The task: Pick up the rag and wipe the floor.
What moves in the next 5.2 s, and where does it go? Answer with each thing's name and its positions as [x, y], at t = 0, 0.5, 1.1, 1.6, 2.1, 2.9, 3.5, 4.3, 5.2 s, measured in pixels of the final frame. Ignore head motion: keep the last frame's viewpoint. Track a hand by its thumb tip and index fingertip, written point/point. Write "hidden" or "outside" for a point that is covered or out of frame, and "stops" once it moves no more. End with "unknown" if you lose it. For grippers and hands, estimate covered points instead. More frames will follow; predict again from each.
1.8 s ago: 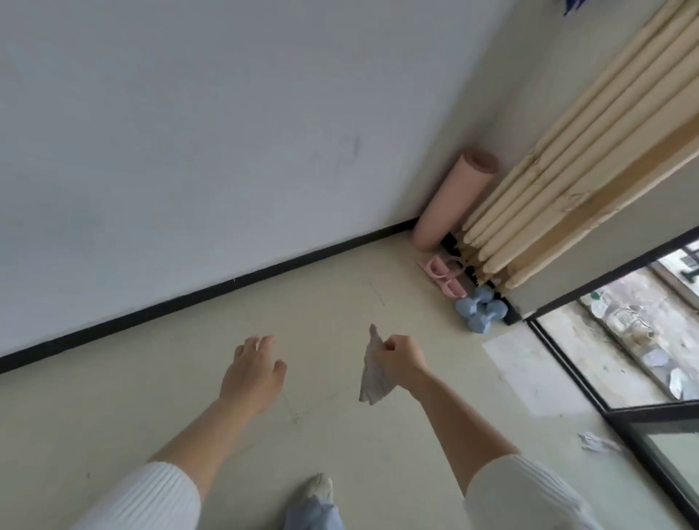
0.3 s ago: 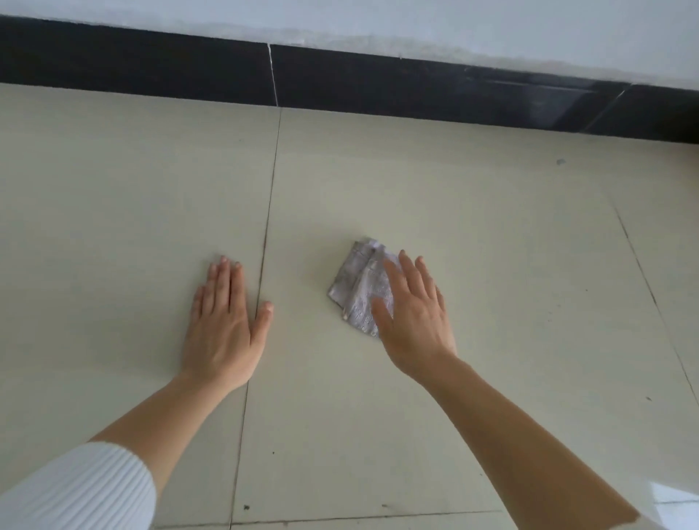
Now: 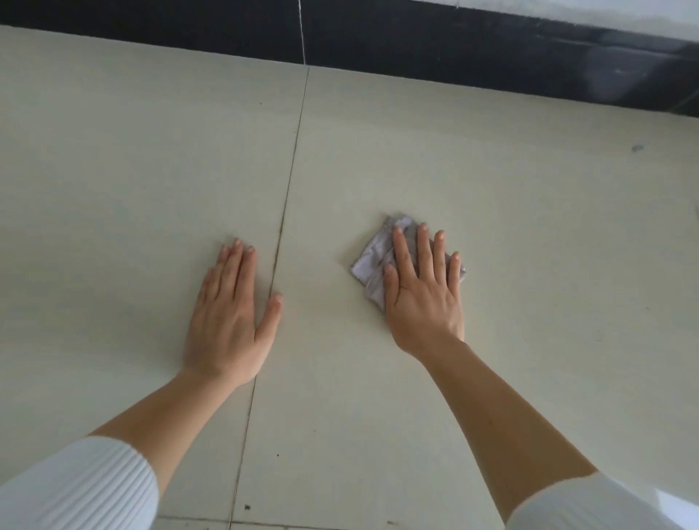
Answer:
small grey rag: [400, 263] [418, 184] [488, 218] [412, 262] [377, 415] outside outside [365, 350] [306, 248]
left hand: [275, 292]/[246, 251] [273, 292]/[244, 250] [273, 291]/[244, 250] [274, 293]/[247, 250] [277, 293]/[247, 250] [265, 394]/[255, 326] [272, 417]/[251, 343] [239, 371]/[245, 318] [150, 276]/[120, 234]
right hand: [392, 264]/[402, 225] [408, 182]/[424, 153] [473, 221]/[497, 194] [396, 268]/[411, 229] [376, 424]/[368, 374] outside/[325, 514] outside/[359, 518] [344, 355]/[369, 309] [276, 258]/[309, 216]

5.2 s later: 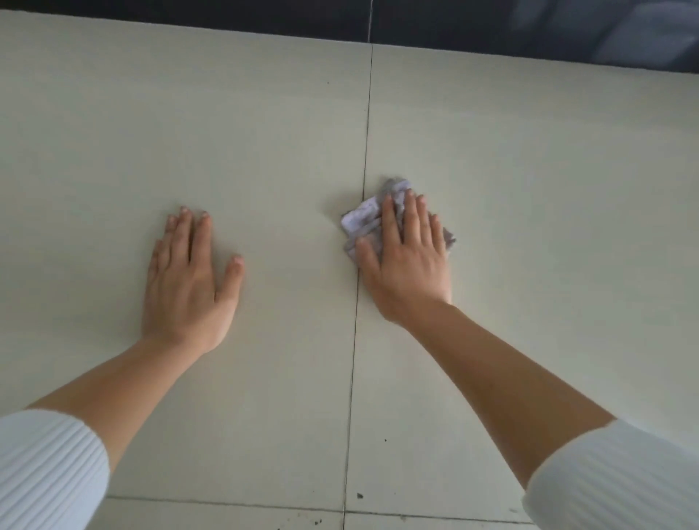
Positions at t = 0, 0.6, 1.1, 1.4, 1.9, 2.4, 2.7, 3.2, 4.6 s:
small grey rag: [392, 225] [468, 154] [300, 160] [456, 154] [375, 279] [322, 374] [295, 507] [439, 344] [196, 515]
left hand: [234, 258]/[198, 216] [232, 257]/[198, 219] [232, 255]/[200, 218] [232, 255]/[198, 217] [230, 254]/[198, 217] [241, 268]/[200, 219] [244, 292]/[207, 219] [179, 419]/[179, 344] outside
right hand: [363, 235]/[393, 192] [440, 148]/[482, 134] [298, 172]/[295, 139] [442, 151]/[473, 136] [379, 300]/[373, 262] [320, 410]/[322, 350] outside/[306, 485] [422, 361]/[442, 315] outside/[203, 496]

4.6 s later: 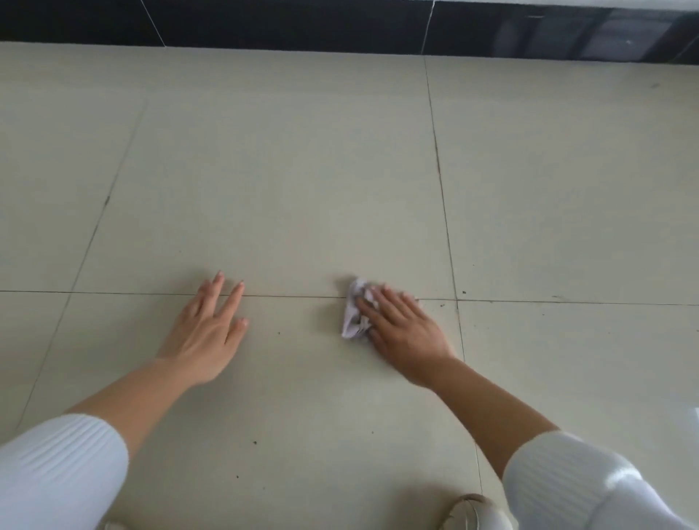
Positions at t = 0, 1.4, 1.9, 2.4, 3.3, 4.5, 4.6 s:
small grey rag: [369, 308] [249, 292] [403, 253] [280, 342] [206, 294] [308, 194] [348, 177]
left hand: [243, 314]/[238, 278] [197, 314]/[188, 284] [197, 313]/[190, 282] [184, 296]/[172, 276] [155, 294]/[136, 275] [145, 280]/[140, 270] [150, 251]/[146, 241]
right hand: [373, 331]/[367, 304] [243, 314]/[237, 284] [396, 261]/[401, 236] [285, 363]/[271, 335] [213, 307]/[203, 289] [311, 202]/[306, 177] [345, 185]/[349, 159]

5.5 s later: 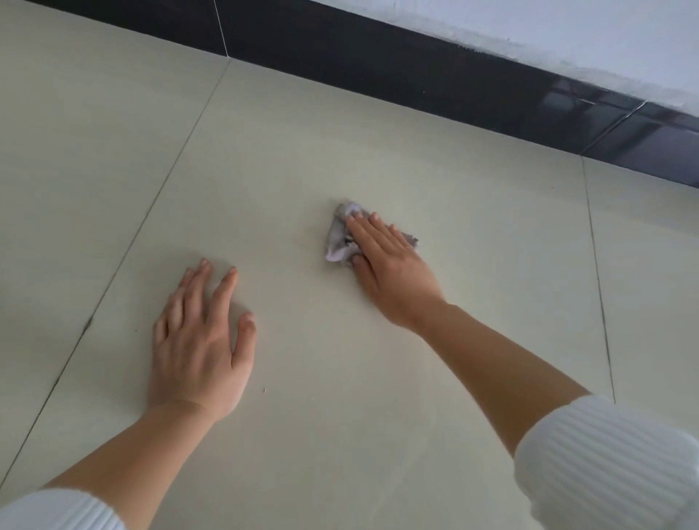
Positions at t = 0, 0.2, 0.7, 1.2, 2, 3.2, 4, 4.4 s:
small grey rag: [358, 235] [471, 218] [275, 230] [472, 252] [485, 399] [328, 417] outside outside
left hand: [244, 318]/[228, 276] [245, 317]/[229, 275] [245, 316]/[229, 275] [247, 318]/[230, 275] [247, 321]/[232, 275] outside outside outside
right hand: [353, 253]/[352, 217] [470, 230]/[476, 201] [275, 246]/[269, 209] [466, 262]/[485, 233] [492, 425]/[505, 362] [312, 441]/[331, 387] outside/[481, 514] outside

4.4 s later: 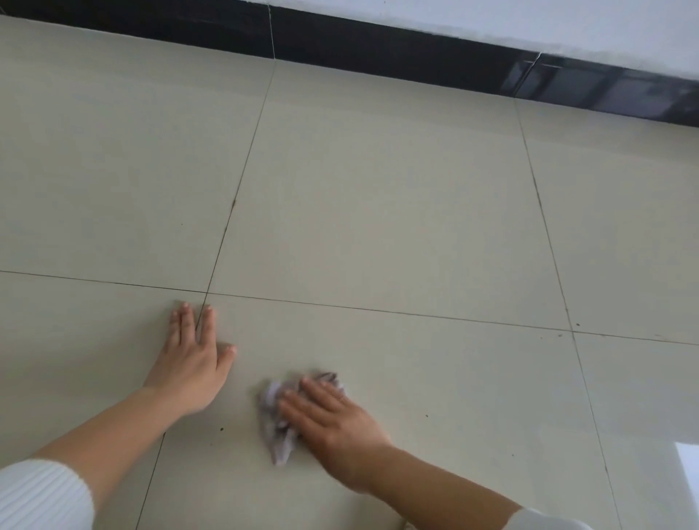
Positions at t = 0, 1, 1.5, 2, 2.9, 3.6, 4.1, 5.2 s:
small grey rag: [293, 415] [243, 325] [336, 201] [210, 286] [191, 242] [259, 195] [322, 120] [214, 172]
left hand: [230, 338]/[200, 302] [184, 331]/[167, 315] [168, 283]/[143, 263] [140, 243]/[119, 232] [119, 225]/[103, 210] [119, 228]/[106, 219] [166, 181]/[143, 165] [168, 181]/[148, 169]
right hand: [304, 427]/[285, 398] [258, 343]/[238, 319] [342, 215]/[340, 187] [233, 297]/[206, 275] [210, 245]/[189, 232] [267, 206]/[258, 190] [324, 127]/[325, 109] [217, 182]/[211, 162]

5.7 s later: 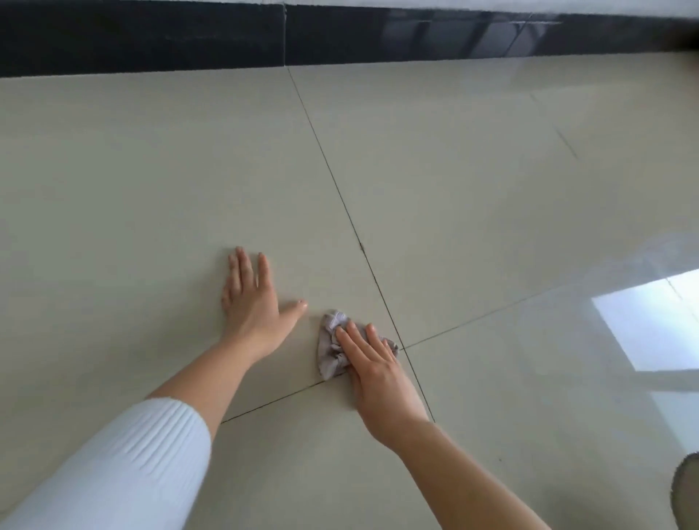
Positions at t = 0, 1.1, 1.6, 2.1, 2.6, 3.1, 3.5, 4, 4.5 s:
small grey rag: [346, 344] [399, 371] [515, 335] [349, 512] [352, 341] [303, 402] [353, 253] [232, 385] [242, 298]
left hand: [302, 295]/[255, 249] [279, 407]/[242, 369] [294, 461]/[251, 401] [284, 464]/[240, 405] [197, 527]/[137, 471] [164, 460]/[130, 424] [132, 442]/[82, 411] [127, 445]/[84, 418] [78, 359]/[50, 331]
right hand: [357, 363]/[338, 323] [410, 393]/[384, 361] [518, 354]/[519, 319] [373, 503]/[342, 487] [359, 363]/[347, 328] [328, 406]/[294, 390] [355, 267]/[355, 238] [232, 418]/[213, 373] [243, 311]/[234, 274]

